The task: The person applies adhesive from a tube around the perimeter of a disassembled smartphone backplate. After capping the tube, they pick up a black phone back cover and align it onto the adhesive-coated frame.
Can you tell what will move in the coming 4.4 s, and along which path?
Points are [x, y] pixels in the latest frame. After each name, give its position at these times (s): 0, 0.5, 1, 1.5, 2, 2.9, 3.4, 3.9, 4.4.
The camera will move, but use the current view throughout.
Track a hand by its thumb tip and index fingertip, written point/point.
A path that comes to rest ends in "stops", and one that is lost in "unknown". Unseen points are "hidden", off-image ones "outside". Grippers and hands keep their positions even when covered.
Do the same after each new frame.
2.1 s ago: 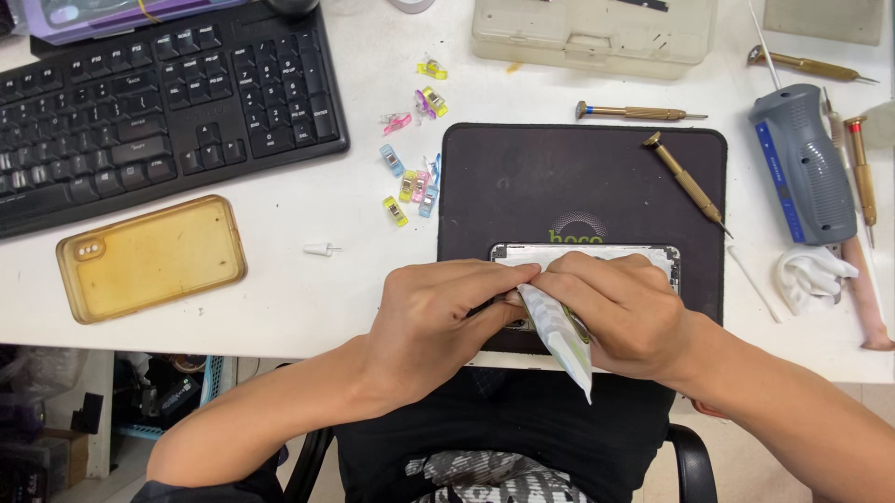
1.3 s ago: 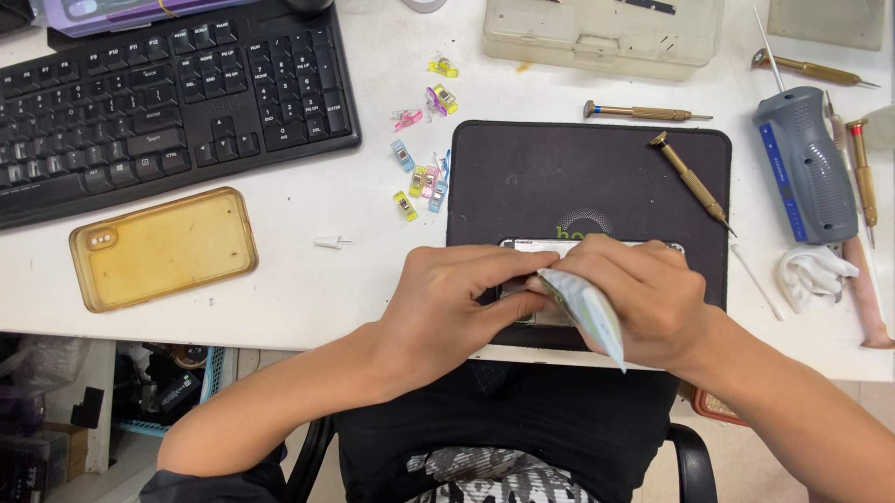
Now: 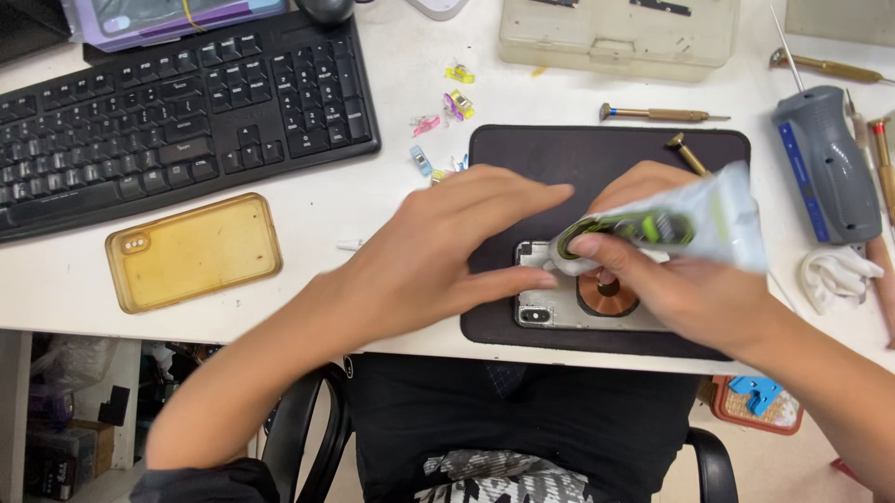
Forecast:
white and green adhesive tube: [657, 228] [588, 262] [582, 268] [579, 275] [579, 285] [576, 297] [572, 304] stops
left hand: [538, 291]/[551, 201] [548, 265]/[558, 206] [547, 259]/[553, 211] [543, 260]/[551, 217] [545, 268]/[552, 225] [543, 281]/[550, 239] [538, 288]/[546, 244] stops
right hand: [583, 245]/[584, 233] [545, 248]/[549, 230] [554, 255]/[551, 225] [559, 264]/[550, 233] [553, 276]/[553, 238] [539, 283]/[549, 252] [538, 289]/[543, 256] [540, 297]/[544, 261] [542, 296]/[546, 259]

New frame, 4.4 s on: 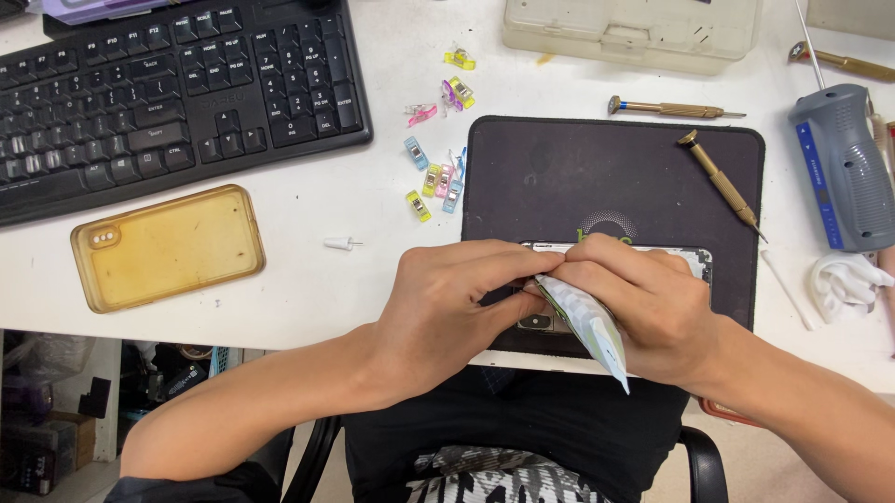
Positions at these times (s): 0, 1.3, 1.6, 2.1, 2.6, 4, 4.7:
white and green adhesive tube: [585, 321] [581, 280] [585, 281] [576, 280] [580, 278] [583, 310] [602, 282]
left hand: [546, 303]/[558, 253] [549, 268]/[564, 220] [557, 279]/[567, 228] [547, 261]/[562, 225] [546, 253]/[562, 219] [546, 277]/[561, 241] [551, 295]/[564, 247]
right hand: [548, 305]/[554, 266] [548, 269]/[554, 231] [538, 274]/[551, 236] [541, 265]/[552, 230] [535, 261]/[554, 228] [539, 294]/[557, 252] [556, 302]/[570, 271]

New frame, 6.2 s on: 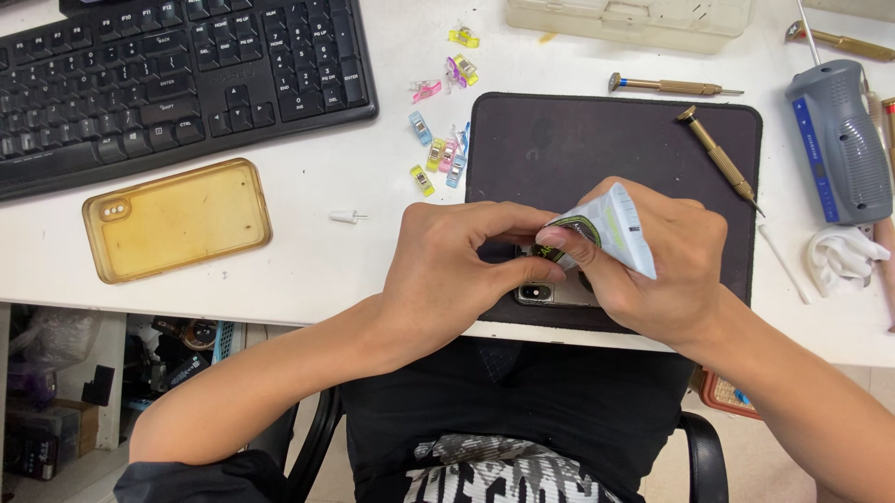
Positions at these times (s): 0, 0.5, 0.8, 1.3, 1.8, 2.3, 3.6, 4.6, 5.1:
white and green adhesive tube: [598, 235] [592, 245] [588, 259] [588, 263] [588, 248] [591, 235] [588, 197] [591, 240] [592, 263]
left hand: [555, 269]/[556, 225] [559, 273]/[559, 232] [558, 277]/[555, 240] [560, 278]/[556, 239] [558, 260]/[559, 224] [561, 249]/[559, 217] [561, 212]/[563, 176] [565, 256]/[565, 220] [565, 279]/[564, 237]
right hand: [546, 229]/[557, 223] [550, 234]/[557, 231] [550, 242]/[552, 235] [552, 251]/[550, 229] [566, 234]/[556, 215] [560, 214]/[560, 203] [556, 182]/[554, 173] [571, 221]/[566, 210] [571, 246]/[565, 225]

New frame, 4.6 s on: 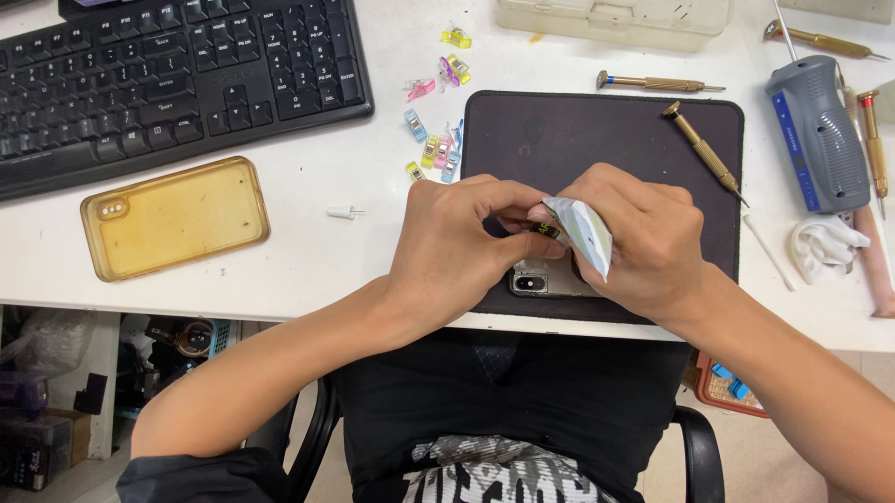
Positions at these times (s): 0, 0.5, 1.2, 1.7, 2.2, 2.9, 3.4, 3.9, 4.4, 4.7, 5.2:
white and green adhesive tube: [578, 231] [579, 253] [580, 258] [583, 233] [580, 210] [584, 187] [587, 192] [587, 210] [586, 227] [589, 238] [587, 257]
left hand: [553, 247]/[552, 212] [553, 269]/[551, 229] [552, 272]/[553, 229] [554, 246]/[552, 212] [557, 223]/[556, 190] [556, 197]/[558, 169] [560, 204]/[561, 172] [560, 221]/[562, 188] [558, 237]/[558, 204] [556, 245]/[558, 213] [555, 264]/[557, 226]
right hand: [558, 214]/[552, 202] [558, 238]/[551, 217] [557, 241]/[549, 224] [553, 214]/[551, 204] [562, 197]/[556, 182] [559, 170]/[555, 160] [566, 171]/[559, 164] [557, 193]/[560, 178] [571, 212]/[561, 197] [560, 221]/[564, 205] [563, 241]/[564, 216]

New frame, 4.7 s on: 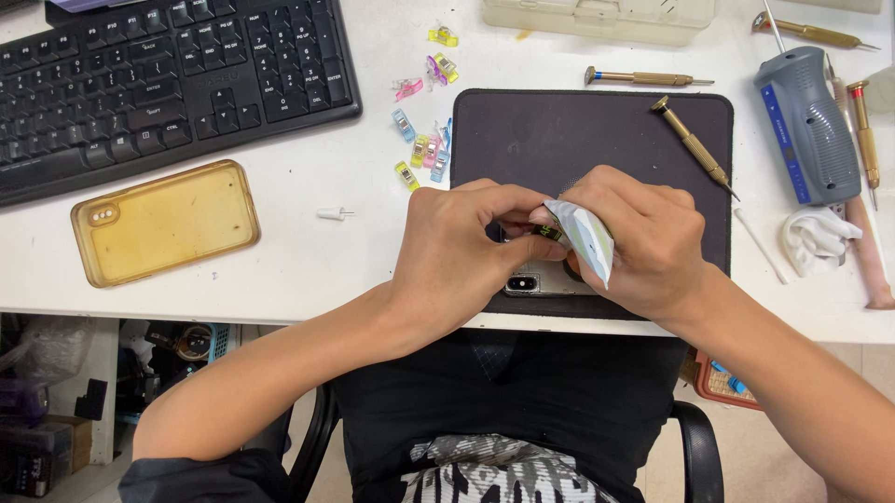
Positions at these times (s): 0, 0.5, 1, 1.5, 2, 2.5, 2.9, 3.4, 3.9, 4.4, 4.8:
white and green adhesive tube: [580, 236] [579, 255] [579, 272] [584, 283] [586, 285] [586, 286] [589, 287] [591, 286] [598, 287] stops
left hand: [547, 244]/[548, 212] [547, 263]/[548, 225] [554, 279]/[551, 241] [553, 286]/[556, 250] [554, 291]/[556, 258] [557, 289]/[560, 254] [559, 291]/[562, 255] [559, 289]/[565, 257] [567, 291]/[570, 255] [570, 290]/[576, 251] [576, 290]/[578, 257]
right hand: [551, 219]/[553, 203] [555, 240]/[554, 214] [541, 249]/[550, 230] [553, 256]/[560, 239] [555, 262]/[561, 241] [560, 262]/[562, 239] [560, 266]/[568, 244] [568, 267]/[573, 239] [572, 270]/[577, 241] [577, 270]/[580, 250] [581, 270]/[588, 247]

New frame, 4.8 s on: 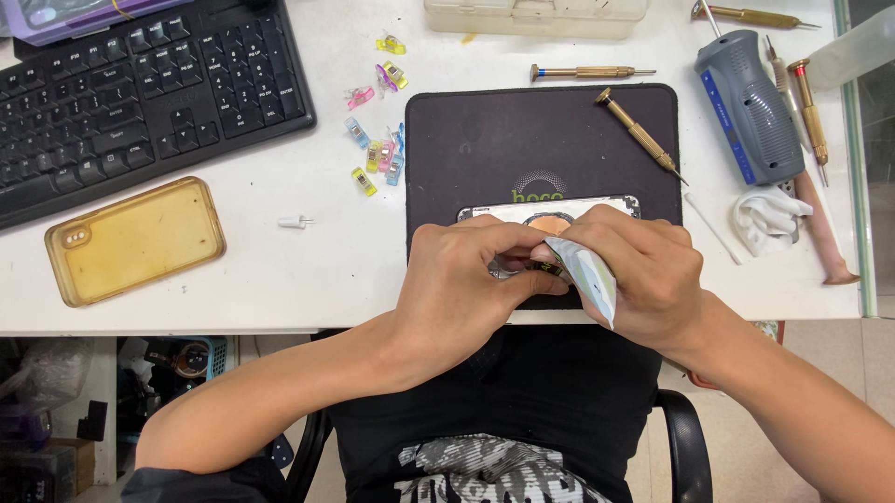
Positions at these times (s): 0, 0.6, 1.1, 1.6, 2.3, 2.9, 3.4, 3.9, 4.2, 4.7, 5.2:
white and green adhesive tube: [582, 275] [591, 276] [598, 278] [612, 279] [628, 279] [646, 276] [654, 274] [651, 276] [654, 273] [659, 269] [662, 270]
left hand: [553, 278]/[554, 245] [560, 276]/[570, 236] [571, 276]/[575, 243] [589, 277]/[590, 246] [603, 278]/[607, 239] [622, 276]/[624, 240] [627, 273]/[626, 241] [633, 273]/[632, 237] [638, 270]/[638, 234] [640, 266]/[641, 229] [646, 270]/[643, 234]
right hand: [560, 258]/[562, 235] [560, 257]/[572, 236] [554, 263]/[573, 236] [570, 263]/[581, 237] [585, 258]/[603, 237] [607, 255]/[626, 236] [609, 256]/[624, 232] [607, 256]/[625, 232] [606, 254]/[632, 233] [615, 253]/[632, 227] [619, 250]/[637, 230]

